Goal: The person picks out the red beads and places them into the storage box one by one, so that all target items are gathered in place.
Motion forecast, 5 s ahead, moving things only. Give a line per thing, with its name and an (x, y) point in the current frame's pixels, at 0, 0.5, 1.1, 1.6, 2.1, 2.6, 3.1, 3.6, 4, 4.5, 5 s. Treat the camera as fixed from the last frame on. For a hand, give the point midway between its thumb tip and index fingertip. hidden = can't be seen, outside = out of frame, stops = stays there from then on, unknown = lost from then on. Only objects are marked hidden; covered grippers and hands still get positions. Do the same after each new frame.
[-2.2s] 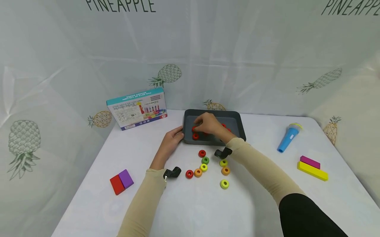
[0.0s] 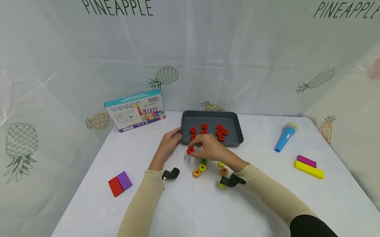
red bead: (191, 151) (192, 135) (191, 124) stops
red bead: (200, 154) (200, 154) (200, 154) (200, 154) (200, 154) (200, 154) (200, 154) (201, 154) (200, 154) (204, 143) (205, 134)
right hand: (190, 154) (191, 136) (190, 125) (191, 123) (192, 124) (193, 123) (200, 146) (201, 157) (200, 157) (203, 145) (206, 136)

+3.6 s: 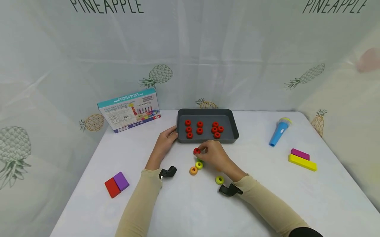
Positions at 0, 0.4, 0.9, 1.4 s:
red bead: (197, 151) (197, 152) (199, 141) (201, 132)
right hand: (197, 154) (196, 154) (199, 142) (201, 133)

